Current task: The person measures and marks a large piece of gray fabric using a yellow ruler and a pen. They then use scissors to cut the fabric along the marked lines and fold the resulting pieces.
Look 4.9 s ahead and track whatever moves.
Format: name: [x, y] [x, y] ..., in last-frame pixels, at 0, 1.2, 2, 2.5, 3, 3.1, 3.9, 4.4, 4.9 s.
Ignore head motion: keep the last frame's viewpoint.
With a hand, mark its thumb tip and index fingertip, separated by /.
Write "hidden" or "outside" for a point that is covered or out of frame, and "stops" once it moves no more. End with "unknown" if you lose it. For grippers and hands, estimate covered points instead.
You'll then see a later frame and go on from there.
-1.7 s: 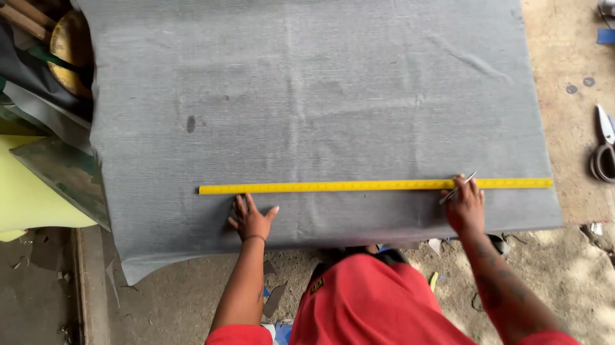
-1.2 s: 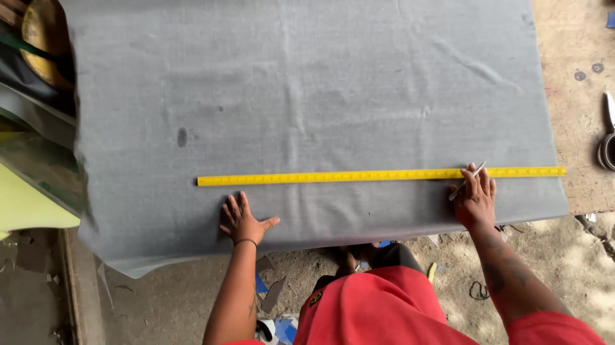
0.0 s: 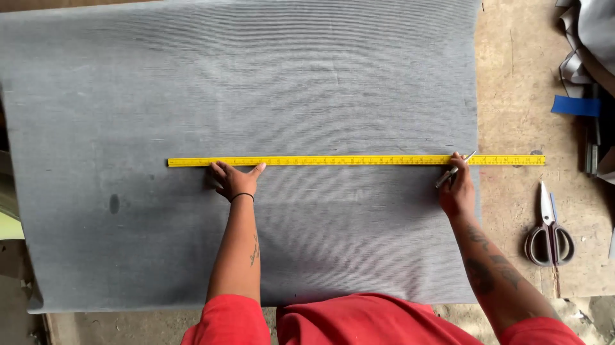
yellow ruler: [357, 160] [362, 154] [364, 156] [371, 154] [371, 155] [371, 157] [365, 156] [361, 155] [340, 152]
silver pen: [455, 169] [462, 167] [465, 167] [466, 164] [466, 165] [466, 165] [465, 165] [432, 153] [213, 137]
left hand: [264, 163]/[219, 161] [265, 161]/[217, 159] [266, 161]/[223, 160] [272, 158]/[219, 160] stops
right hand: [448, 171]/[451, 160] [454, 173]/[458, 161] [456, 175]/[460, 162] [458, 170]/[461, 157] [457, 171]/[461, 158] [457, 172]/[461, 158] [457, 171]/[460, 158] [421, 144]/[416, 135] [212, 143]/[207, 139]

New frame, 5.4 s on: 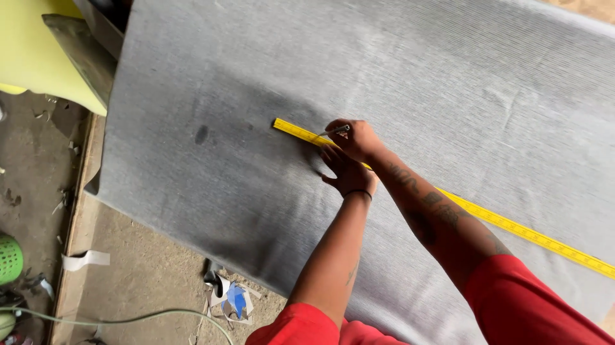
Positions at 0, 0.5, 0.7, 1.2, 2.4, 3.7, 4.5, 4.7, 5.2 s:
yellow ruler: [456, 201] [489, 219] [468, 208] [460, 208] [448, 196] [468, 208] [446, 204] [440, 202] [443, 200]
silver pen: [334, 130] [447, 185] [512, 216] outside [380, 141] [355, 148] [611, 269] outside outside
left hand: [371, 170]/[333, 147] [386, 176]/[331, 148] [382, 173]/[328, 147] [380, 173]/[323, 147] [383, 174]/[330, 145] [380, 176]/[329, 147] [374, 174]/[317, 149] stops
right hand: [331, 136]/[327, 130] [442, 188]/[437, 178] [505, 218]/[501, 207] outside [378, 152]/[381, 151] [353, 153]/[348, 148] [596, 270]/[589, 261] outside outside

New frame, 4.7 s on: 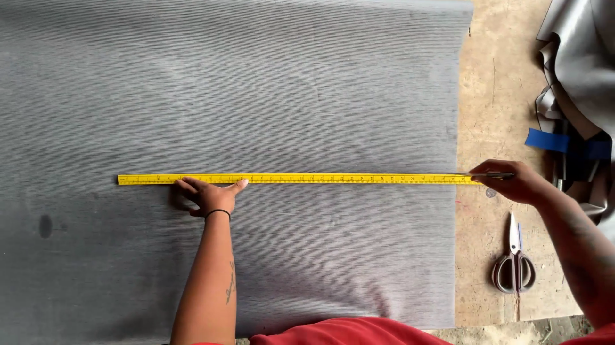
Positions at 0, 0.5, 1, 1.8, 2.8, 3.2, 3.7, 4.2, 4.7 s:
yellow ruler: [315, 178] [317, 176] [327, 177] [304, 178] [318, 215] [357, 220] [287, 215] [144, 189] [90, 177]
silver pen: [487, 174] [472, 173] [380, 166] [192, 162] [387, 229] [437, 228] [372, 208] [226, 191] [174, 182]
large gray fabric sheet: [229, 168] [229, 168] [229, 168] [229, 168] [229, 168] [278, 176] [256, 159] [244, 153] [244, 153]
left hand: [247, 179]/[182, 181] [249, 178]/[184, 178] [250, 178]/[186, 177] [250, 179]/[191, 175] [227, 227]/[162, 234] [251, 232]/[182, 240] [189, 223]/[128, 232] [40, 191]/outside outside
right hand: [478, 180]/[470, 176] [466, 178]/[462, 176] [372, 172]/[367, 169] [184, 170]/[180, 168] [376, 240]/[380, 227] [414, 250]/[421, 231] [353, 224]/[360, 207] [208, 202]/[217, 188] [161, 195]/[164, 182]

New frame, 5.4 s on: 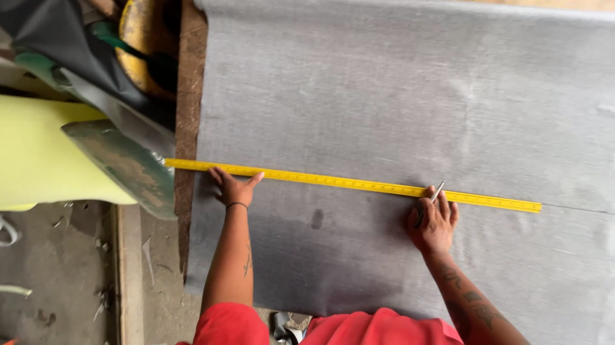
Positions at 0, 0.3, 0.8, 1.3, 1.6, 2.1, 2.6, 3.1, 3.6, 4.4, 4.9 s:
yellow ruler: [352, 184] [350, 185] [351, 183] [350, 184] [347, 184] [340, 181] [341, 181] [341, 180] [334, 178] [291, 177] [276, 176]
silver pen: [431, 200] [430, 201] [430, 200] [430, 200] [430, 198] [458, 182] [449, 188] [374, 178] [314, 155] [242, 161] [220, 157]
right hand: [412, 211]/[421, 201] [412, 211]/[421, 202] [412, 210]/[421, 201] [411, 210]/[420, 200] [412, 210]/[421, 198] [459, 181]/[454, 173] [446, 193]/[444, 185] [374, 182]/[370, 175] [308, 158]/[307, 157] [238, 163]/[230, 159] [215, 163]/[209, 160]

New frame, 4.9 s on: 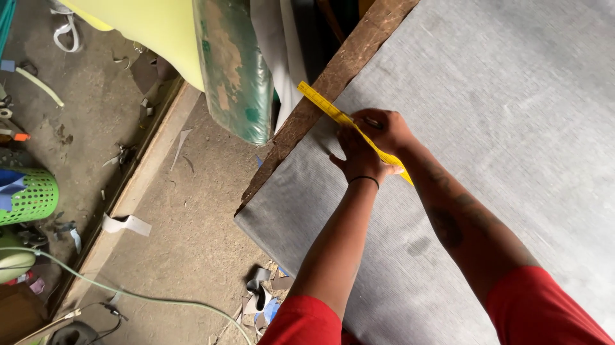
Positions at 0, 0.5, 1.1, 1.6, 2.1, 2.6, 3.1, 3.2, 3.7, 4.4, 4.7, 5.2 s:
yellow ruler: [407, 177] [461, 225] [460, 223] [444, 209] [415, 181] [460, 225] outside outside outside outside outside outside
silver pen: [367, 121] [485, 236] [566, 289] [375, 130] [370, 111] [603, 341] outside outside outside outside outside outside
left hand: [400, 170]/[352, 127] [392, 172]/[344, 128] [395, 169]/[339, 126] [398, 167]/[348, 124] [398, 164]/[351, 123] [396, 172]/[339, 128] [413, 274]/[362, 224] [415, 291]/[364, 241] [410, 326]/[377, 275] [405, 321]/[372, 271] [401, 315]/[371, 267] [405, 320]/[371, 272]
right hand: [358, 123]/[353, 115] [485, 240]/[480, 228] [562, 290]/[567, 298] [366, 127]/[374, 128] [359, 113]/[362, 109] [596, 336]/[589, 328] outside outside outside outside outside outside

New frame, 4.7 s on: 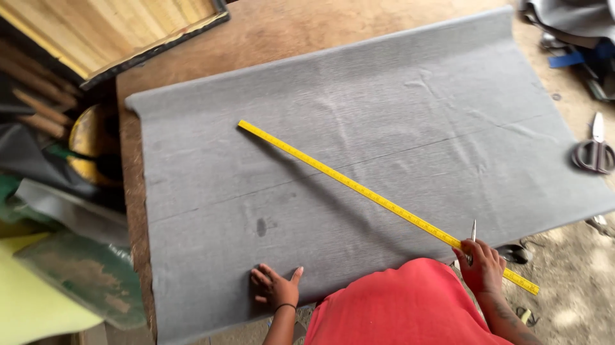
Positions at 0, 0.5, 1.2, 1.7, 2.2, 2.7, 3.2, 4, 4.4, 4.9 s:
yellow ruler: [381, 200] [511, 110] [598, 64] [610, 59] stops
silver pen: [473, 237] [562, 200] outside [579, 105] stops
dark-handled scissors: [595, 147] [595, 147] [595, 147] [595, 147] [605, 174] [593, 219] [585, 143] [591, 123] stops
left hand: [302, 267]/[257, 264] [304, 266]/[261, 266] [375, 256]/[347, 254] [384, 246]/[349, 257] [381, 256]/[348, 257] [382, 263]/[342, 266] [525, 211]/[497, 202] [548, 211]/[509, 203] stops
right hand: [455, 250]/[462, 242] [550, 194]/[557, 194] outside [603, 130]/[614, 125] outside outside outside/[600, 139] outside/[604, 120] stops

